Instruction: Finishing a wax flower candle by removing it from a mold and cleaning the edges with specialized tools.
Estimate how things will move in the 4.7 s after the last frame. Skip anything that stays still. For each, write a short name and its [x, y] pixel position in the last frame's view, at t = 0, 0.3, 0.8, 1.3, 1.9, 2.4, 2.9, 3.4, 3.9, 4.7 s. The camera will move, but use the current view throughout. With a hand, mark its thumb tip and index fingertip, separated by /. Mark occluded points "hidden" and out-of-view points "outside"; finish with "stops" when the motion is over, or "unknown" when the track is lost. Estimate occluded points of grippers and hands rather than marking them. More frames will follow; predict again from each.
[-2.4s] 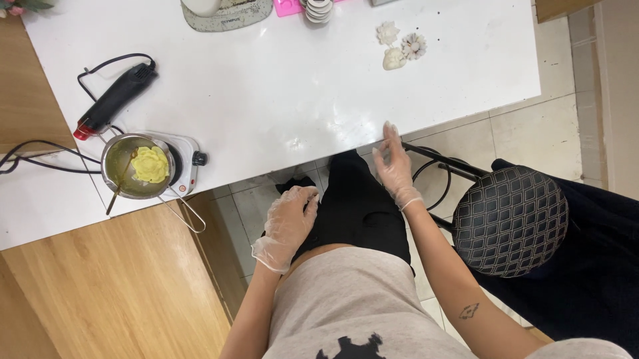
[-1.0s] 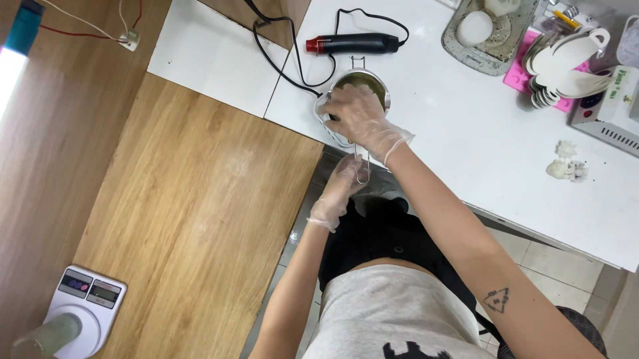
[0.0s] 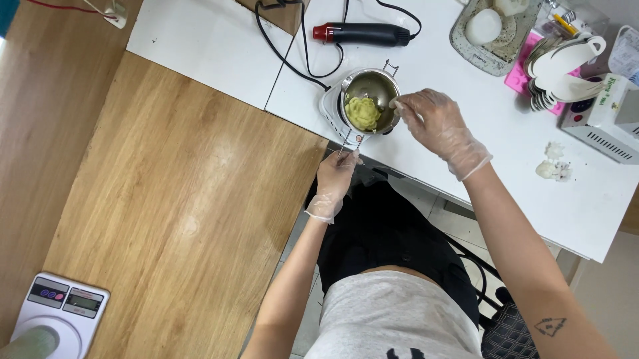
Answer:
yellow wax flower: [362, 113] [364, 102] [369, 109] [369, 102] [368, 103] [370, 108] [367, 108] [367, 109] [366, 105] [371, 105]
thin gold stirring spoon: [387, 105] [379, 120] [394, 97] [407, 120] [405, 108] [405, 103] [384, 101] [381, 98] [391, 98] [409, 99]
right hand: [398, 109]/[398, 103] [383, 122]/[381, 114] [393, 100]/[391, 91] [425, 121]/[419, 119] [411, 115]/[409, 105] [403, 112]/[402, 101] [387, 113]/[381, 100] [382, 106]/[380, 96] [375, 114]/[372, 108] [406, 92]/[398, 91]

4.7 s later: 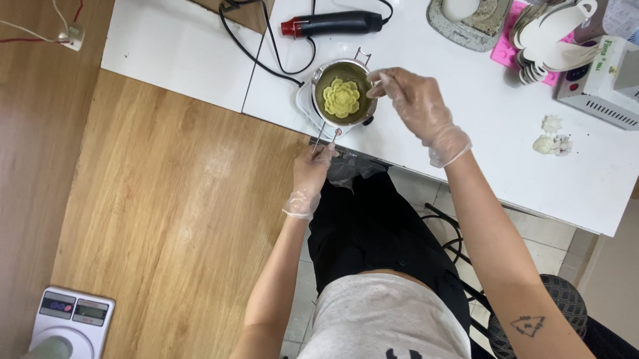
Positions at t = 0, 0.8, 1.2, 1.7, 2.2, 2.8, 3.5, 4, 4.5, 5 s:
small steel melting pot with wire handle: [344, 93] [343, 92] [345, 88] [344, 82] [321, 81] stops
yellow wax flower: [341, 98] [338, 98] [330, 86] stops
thin gold stirring spoon: [371, 88] [365, 91] [371, 71] [364, 93] stops
left hand: [329, 147]/[331, 153] [332, 146]/[333, 155] [333, 144]/[334, 154] [327, 136]/[322, 143] [298, 136]/[264, 137] outside outside [498, 178]/[474, 170] [495, 115]/[479, 102] [517, 141]/[509, 130]
right hand: [376, 80]/[369, 80] [376, 87]/[372, 89] [391, 57]/[392, 52] [427, 102]/[424, 92] [468, 182]/[456, 168] [544, 197]/[533, 183] [533, 190]/[531, 180] [541, 158]/[570, 145] [569, 113]/[567, 96] outside

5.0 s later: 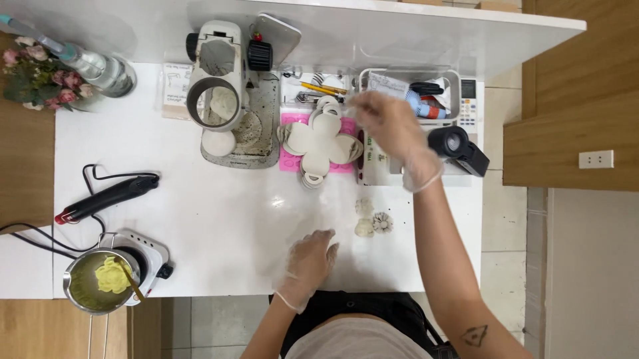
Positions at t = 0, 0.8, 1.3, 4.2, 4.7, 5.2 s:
needle tool with wooden handle: [323, 88] [323, 88] [326, 102] hidden hidden hidden
left hand: [337, 246]/[332, 234] [315, 263]/[308, 254] [317, 263]/[308, 253] [303, 260]/[293, 248] [305, 268]/[297, 258] [293, 271]/[287, 263]
right hand: [356, 114]/[353, 102] [326, 98]/[326, 92] [346, 102]/[346, 102] unknown

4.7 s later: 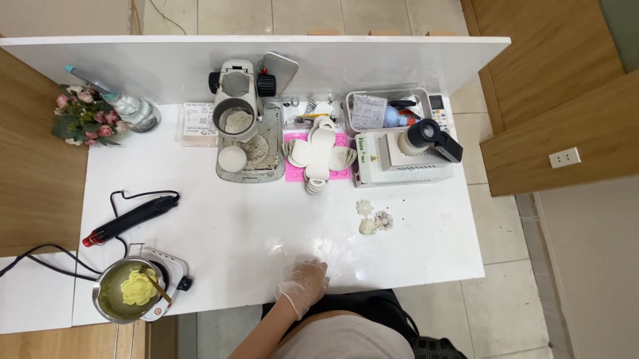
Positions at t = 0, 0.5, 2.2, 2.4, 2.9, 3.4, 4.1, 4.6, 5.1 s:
needle tool with wooden handle: hidden hidden [528, 318] [542, 273] [494, 238] [480, 230] [435, 219] [401, 213] [389, 204]
left hand: [328, 280]/[320, 272] [317, 287]/[310, 280] [343, 258]/[332, 235] [367, 257]/[357, 238] [394, 241]/[408, 221] [381, 217]/[352, 200] [379, 226]/[362, 211] [375, 225]/[360, 209] [359, 192]/[331, 186]

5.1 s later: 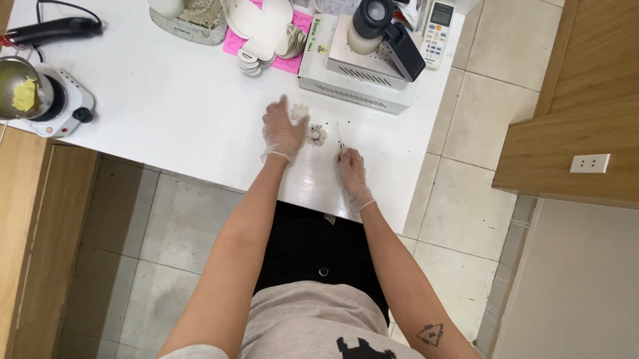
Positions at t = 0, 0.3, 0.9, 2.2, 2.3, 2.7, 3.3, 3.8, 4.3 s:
needle tool with wooden handle: [342, 147] [347, 157] [374, 148] [430, 71] [449, 68] [516, 125] [517, 203] [494, 193] [487, 187]
white wax daisy with dark specks: [316, 135] [316, 135] hidden [347, 95] [351, 77] [357, 34] [402, 110] stops
left hand: [303, 116]/[276, 99] [309, 128]/[302, 108] [326, 142]/[334, 111] [350, 79]/[354, 80] [353, 65]/[358, 63] [341, 36]/[363, 8] [397, 111]/[422, 53] [399, 119]/[418, 55] [400, 123]/[419, 64]
right hand: [344, 151]/[341, 156] [348, 155]/[344, 166] [376, 149]/[363, 154] [420, 85]/[432, 55] [442, 74]/[449, 44] [469, 121]/[515, 71] [507, 214]/[493, 172] [484, 196]/[472, 163] [476, 188]/[467, 157]

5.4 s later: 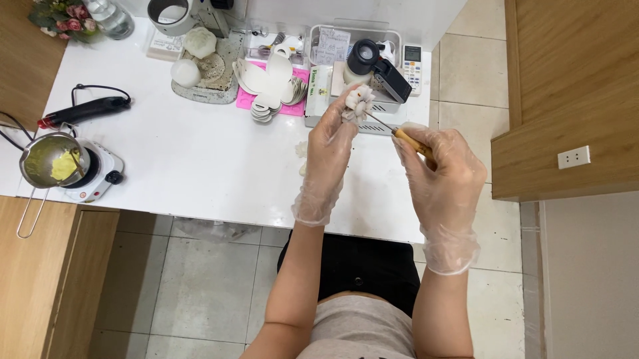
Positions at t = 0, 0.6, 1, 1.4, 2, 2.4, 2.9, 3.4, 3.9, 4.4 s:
needle tool with wooden handle: [404, 138] [398, 133] [399, 136] [393, 136] [385, 137] [385, 138] [385, 138] [385, 139] [390, 138] [391, 138]
white wax daisy with dark specks: [358, 104] [355, 105] [357, 110] [351, 110] [346, 110] [346, 111] [348, 115] [351, 116] [359, 116] [359, 113]
left hand: [355, 121]/[355, 87] [354, 122]/[357, 88] [356, 125]/[359, 93] [351, 126]/[354, 93] [345, 128]/[346, 96] [346, 127]/[348, 96] [348, 132]/[348, 102] [351, 133]/[352, 101] [357, 134]/[361, 102] [361, 128]/[361, 98]
right hand: [396, 142]/[407, 128] [386, 135]/[400, 130] [388, 135]/[403, 136] [382, 134]/[398, 137] [373, 136]/[389, 136] [374, 137]/[388, 138] [372, 138]/[390, 141] [371, 138]/[388, 136] [376, 138]/[393, 137] [377, 138]/[392, 135]

